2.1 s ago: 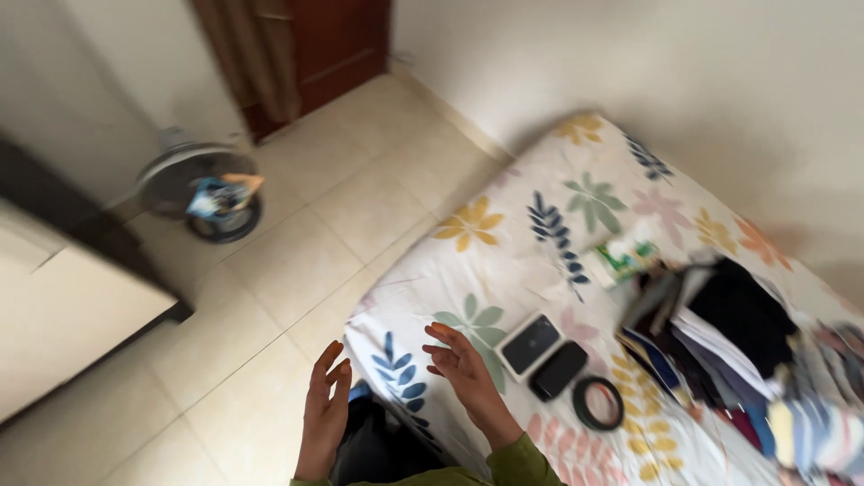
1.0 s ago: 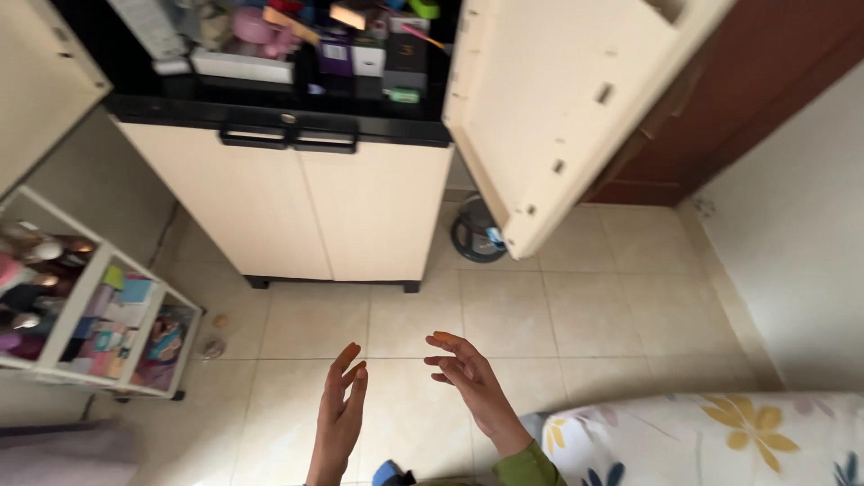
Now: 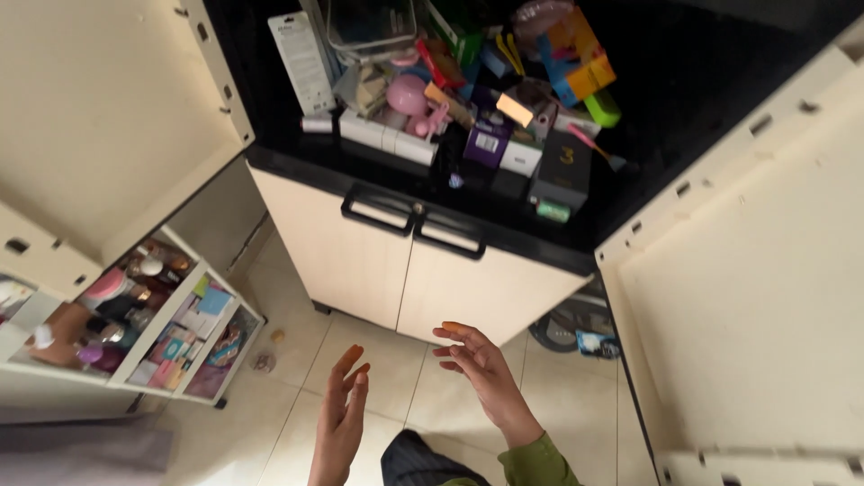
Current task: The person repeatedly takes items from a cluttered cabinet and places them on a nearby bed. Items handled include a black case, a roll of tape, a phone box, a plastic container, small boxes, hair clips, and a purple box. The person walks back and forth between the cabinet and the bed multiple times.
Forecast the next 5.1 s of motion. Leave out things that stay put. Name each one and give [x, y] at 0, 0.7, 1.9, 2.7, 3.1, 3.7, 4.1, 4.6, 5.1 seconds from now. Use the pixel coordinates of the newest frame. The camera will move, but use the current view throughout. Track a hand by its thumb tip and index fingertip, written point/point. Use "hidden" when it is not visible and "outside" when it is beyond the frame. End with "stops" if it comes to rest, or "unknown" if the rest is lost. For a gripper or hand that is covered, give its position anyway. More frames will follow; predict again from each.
clear plastic pouch with white trim: [370, 23] [370, 23] [365, 29] [369, 34] [366, 40] [369, 68] [442, 154] [506, 355] outside
left hand: [360, 375]/[359, 348] [350, 227]/[353, 211] [336, 38]/[330, 38] [345, 42]/[342, 47] [354, 59]/[332, 48] [335, 88]/[322, 62] [382, 178]/[392, 149] [447, 322]/[473, 309] [526, 485]/outside
right hand: [451, 347]/[441, 326] [434, 228]/[427, 217] [397, 54]/[423, 39] [392, 42]/[408, 40] [395, 40]/[421, 52] [402, 129]/[439, 117] [456, 219]/[494, 206] [528, 426]/[569, 411] outside

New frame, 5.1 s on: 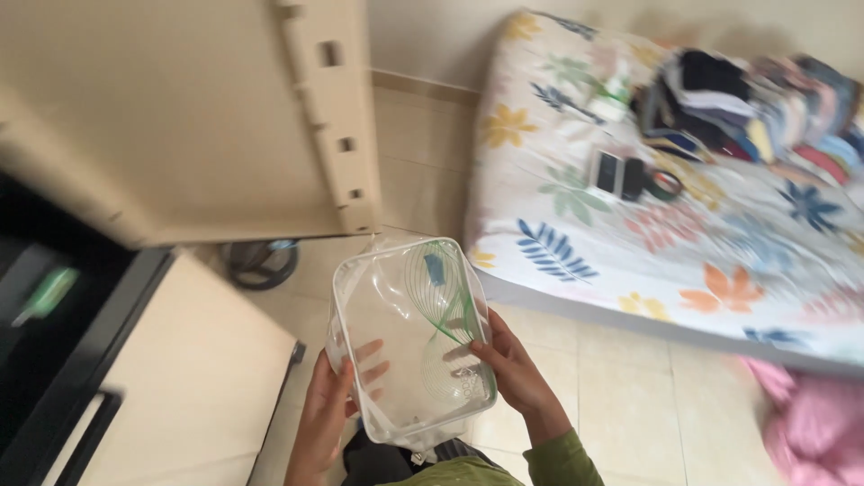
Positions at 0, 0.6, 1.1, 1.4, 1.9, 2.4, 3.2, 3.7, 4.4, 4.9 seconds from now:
clear plastic pouch with white trim: [412, 340] [513, 283] [582, 284] [650, 275] [723, 258] [737, 228] [744, 195] [725, 202] [724, 195] [724, 195]
left hand: [346, 362]/[353, 339] [464, 280]/[466, 267] [538, 266]/[541, 258] [601, 259]/[601, 251] [679, 243]/[672, 235] [698, 219]/[679, 211] [706, 205]/[689, 187] [707, 210]/[681, 200] [704, 206]/[679, 197] [682, 192]/[651, 185]
right hand: [471, 344]/[469, 301] [554, 312]/[569, 286] [619, 328]/[636, 314] [684, 317]/[696, 306] [745, 307]/[764, 294] [756, 271]/[779, 261] [766, 228]/[771, 226] [740, 237]/[743, 230] [735, 225]/[746, 211] [720, 176]/[714, 163]

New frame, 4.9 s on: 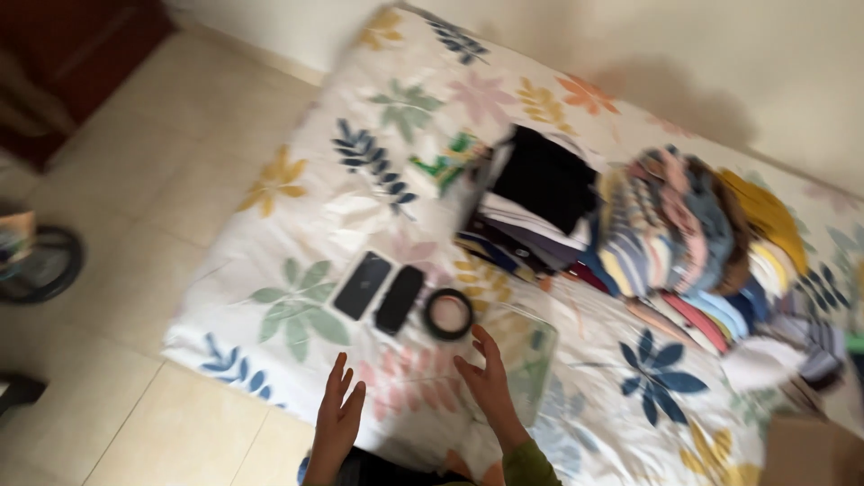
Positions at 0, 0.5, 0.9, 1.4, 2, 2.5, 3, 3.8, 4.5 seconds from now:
left hand: [360, 386]/[341, 354] outside outside outside outside outside outside unknown
right hand: [458, 357]/[475, 326] [204, 443]/[208, 392] outside outside outside outside outside outside outside

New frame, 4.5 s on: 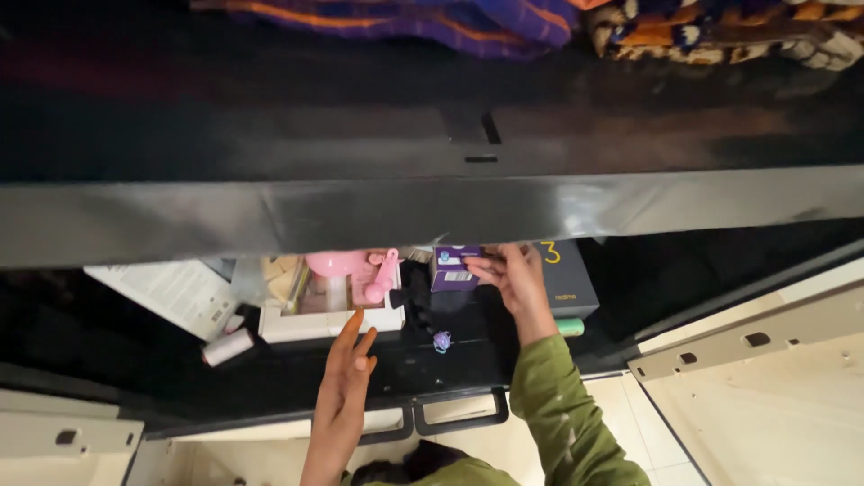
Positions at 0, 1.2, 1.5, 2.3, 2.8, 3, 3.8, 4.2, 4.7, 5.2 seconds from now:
Miranda hair dye box: hidden [407, 373] [377, 365] [354, 347] [410, 355] [443, 371] outside outside outside outside
red and orange Tuntas box: hidden hidden hidden [414, 258] [504, 352] [537, 397] outside outside outside outside
left hand: [360, 357]/[360, 314] [388, 370]/[402, 351] [358, 366]/[368, 348] [340, 366]/[338, 336] [395, 374]/[399, 341] [428, 388]/[433, 356] outside outside outside outside
right hand: [500, 241]/[488, 251] [413, 275]/[405, 290] [389, 229]/[386, 237] [423, 249]/[437, 255] [509, 370]/[522, 344] [546, 417]/[559, 395] outside outside outside outside

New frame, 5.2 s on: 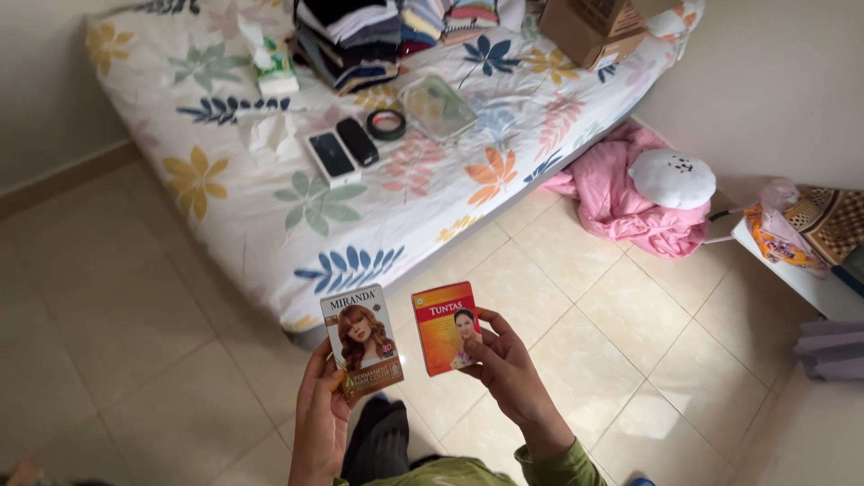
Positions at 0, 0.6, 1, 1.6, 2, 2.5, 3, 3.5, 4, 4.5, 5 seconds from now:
Miranda hair dye box: [362, 340] [358, 256] [390, 198] [415, 178] [403, 174] [400, 174] [401, 174] [400, 166] [399, 158] stops
red and orange Tuntas box: [448, 328] [435, 246] [464, 186] [469, 155] [442, 150] [426, 162] [425, 164] [422, 162] [419, 146] stops
left hand: [338, 372]/[336, 337] [334, 276]/[334, 253] [379, 208]/[374, 197] [411, 183]/[404, 180] [401, 173]/[389, 181] [396, 174]/[389, 182] [398, 176]/[386, 186] [396, 170]/[386, 179] [395, 128]/[372, 136] [391, 166]/[362, 180] [354, 292]/[320, 317]
right hand: [469, 337]/[465, 314] [451, 252]/[451, 241] [479, 186]/[477, 181] [482, 153]/[478, 152] [453, 150]/[450, 147] [436, 162]/[435, 160] [437, 164]/[437, 159] [441, 162]/[438, 158] [420, 108]/[409, 104] [401, 132]/[376, 129] [361, 250]/[326, 254]

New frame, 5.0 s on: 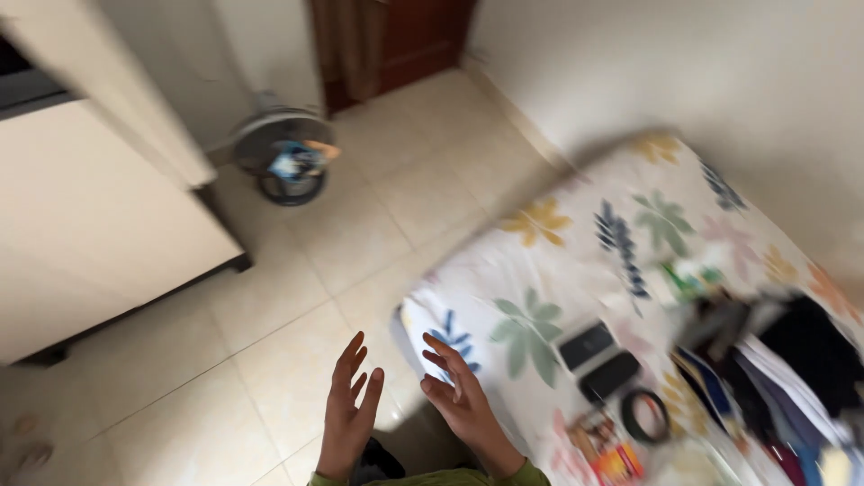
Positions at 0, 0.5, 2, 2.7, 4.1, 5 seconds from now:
left hand: [378, 373]/[361, 336] [166, 392]/[146, 360] outside outside outside outside
right hand: [426, 381]/[427, 341] [231, 351]/[228, 311] outside outside outside outside

